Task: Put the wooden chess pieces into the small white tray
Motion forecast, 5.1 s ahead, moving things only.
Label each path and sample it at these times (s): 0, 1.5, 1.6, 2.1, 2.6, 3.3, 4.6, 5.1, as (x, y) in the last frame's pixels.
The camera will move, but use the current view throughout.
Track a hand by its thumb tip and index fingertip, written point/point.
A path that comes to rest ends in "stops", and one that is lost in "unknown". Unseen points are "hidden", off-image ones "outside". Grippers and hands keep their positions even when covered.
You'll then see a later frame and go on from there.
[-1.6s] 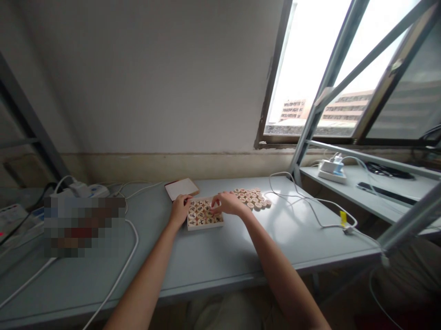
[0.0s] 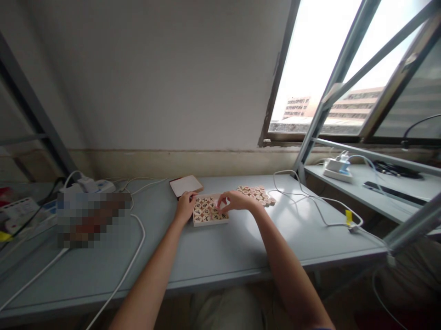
round wooden chess piece: (220, 210) (237, 196) (238, 197) (234, 195) hidden hidden hidden hidden
round wooden chess piece: hidden hidden hidden hidden (212, 200) (235, 186) hidden hidden
round wooden chess piece: hidden hidden hidden hidden hidden hidden (215, 209) (229, 193)
right hand: (221, 214)/(219, 207) (235, 197)/(235, 196) (239, 196)/(238, 196) (235, 194)/(233, 197) (218, 200)/(211, 200) (235, 189)/(235, 187) (220, 214)/(212, 207) (228, 194)/(229, 191)

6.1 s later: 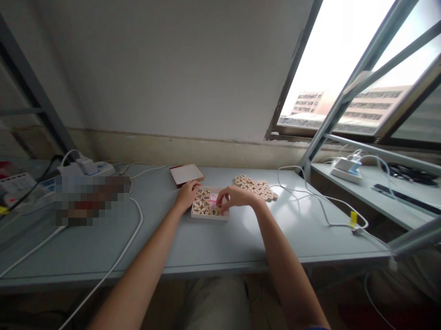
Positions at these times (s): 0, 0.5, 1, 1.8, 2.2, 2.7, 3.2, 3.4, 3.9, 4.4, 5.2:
small white tray: (209, 204) (209, 204) (209, 204) (209, 204) (209, 210) (211, 210) (211, 211) (211, 215) (207, 215) (206, 211) (207, 208)
round wooden chess piece: (220, 208) (237, 187) hidden hidden hidden hidden hidden hidden hidden hidden hidden
round wooden chess piece: hidden (213, 215) (210, 210) (243, 194) hidden hidden hidden hidden hidden hidden hidden
round wooden chess piece: hidden hidden hidden hidden (209, 198) (223, 191) (233, 189) hidden hidden hidden hidden
round wooden chess piece: hidden hidden hidden hidden hidden hidden hidden (208, 205) (223, 180) hidden hidden
right hand: (222, 212)/(217, 207) (237, 190)/(237, 186) (215, 214)/(209, 207) (244, 200)/(243, 193) (217, 200)/(211, 194) (222, 196)/(223, 191) (229, 195)/(224, 188) (212, 211)/(206, 202) (224, 180)/(225, 178) (214, 196)/(210, 191) (225, 185)/(224, 183)

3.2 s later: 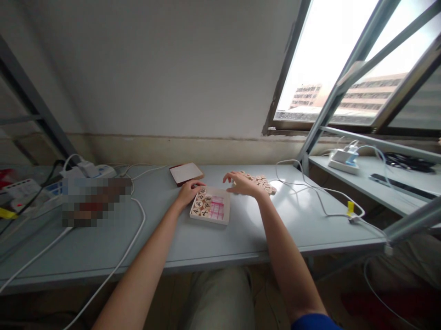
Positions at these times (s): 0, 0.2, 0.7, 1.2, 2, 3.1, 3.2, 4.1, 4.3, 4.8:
round wooden chess piece: hidden (208, 202) (222, 177) hidden hidden hidden hidden hidden hidden hidden
round wooden chess piece: hidden hidden hidden hidden hidden (205, 202) (215, 186) (230, 184) stops
right hand: (228, 191)/(223, 185) (212, 207)/(206, 199) (222, 176)/(224, 174) (214, 192)/(210, 187) (224, 182)/(223, 180) (210, 207)/(205, 201) (217, 191)/(216, 187) (229, 180)/(229, 176) (229, 180)/(228, 179) (227, 186)/(225, 177)

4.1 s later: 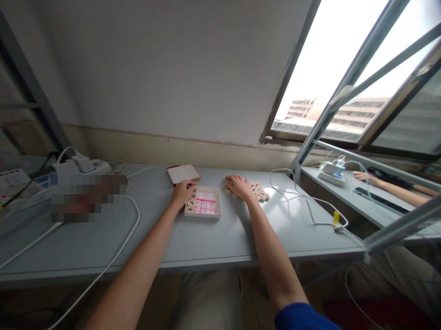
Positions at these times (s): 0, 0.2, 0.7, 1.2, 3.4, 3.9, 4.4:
round wooden chess piece: hidden hidden (191, 207) (191, 207) (228, 191) hidden hidden
right hand: (226, 183)/(226, 178) (227, 182)/(225, 181) (224, 188)/(223, 179) (198, 210)/(190, 199) (229, 195)/(227, 191) (213, 193)/(208, 186) (199, 197)/(197, 191)

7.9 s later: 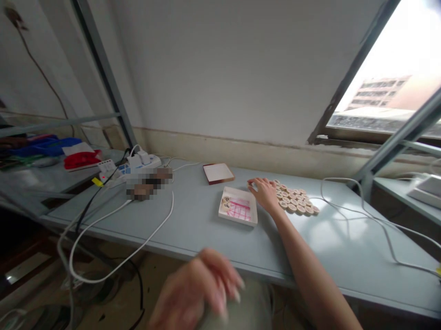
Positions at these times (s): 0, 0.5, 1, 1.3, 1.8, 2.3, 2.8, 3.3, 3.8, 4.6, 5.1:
small white tray: (238, 207) (238, 207) (238, 207) (238, 207) (238, 207) (238, 207) (238, 207) (238, 207) (233, 202) (230, 201) (230, 199)
round wooden chess piece: (227, 199) (227, 199) (227, 199) (227, 199) (226, 197) (227, 196) (250, 178) (262, 188) (262, 187) hidden hidden
round wooden chess piece: (226, 204) (226, 204) (226, 204) (226, 204) (226, 204) (226, 204) (226, 204) (226, 204) (226, 204) (230, 200) (261, 189)
left hand: (215, 263)/(234, 262) (217, 170)/(222, 171) (219, 173)/(223, 176) (195, 173)/(200, 170) (138, 196)/(139, 186) (139, 199)/(140, 190) (191, 173)/(193, 170) (229, 186)/(229, 183) (224, 186)/(227, 185) (221, 185)/(226, 183) (219, 183)/(224, 182)
right hand: (251, 185)/(249, 182) (254, 186)/(250, 179) (241, 189)/(237, 186) (232, 203)/(227, 198) (228, 200)/(226, 196) (229, 200)/(228, 196) (249, 182)/(250, 178) (263, 190)/(264, 185) (256, 188)/(251, 184) (230, 204)/(229, 196) (253, 192)/(252, 184)

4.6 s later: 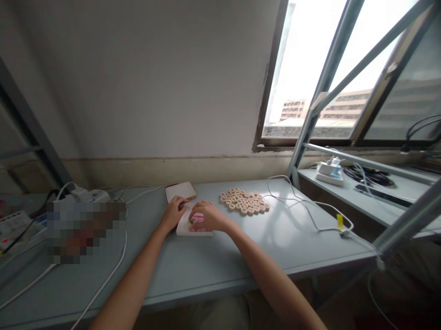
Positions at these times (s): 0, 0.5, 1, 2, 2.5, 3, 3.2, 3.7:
folded pink and white chessboard sheet: (198, 220) (198, 220) (199, 226) (234, 233) (234, 233) (234, 233) (233, 235) (238, 236)
round wooden chess piece: (192, 221) (220, 201) hidden hidden hidden hidden hidden hidden
right hand: (194, 224)/(192, 216) (215, 206)/(213, 198) (202, 219)/(201, 219) (285, 167)/(284, 165) unknown

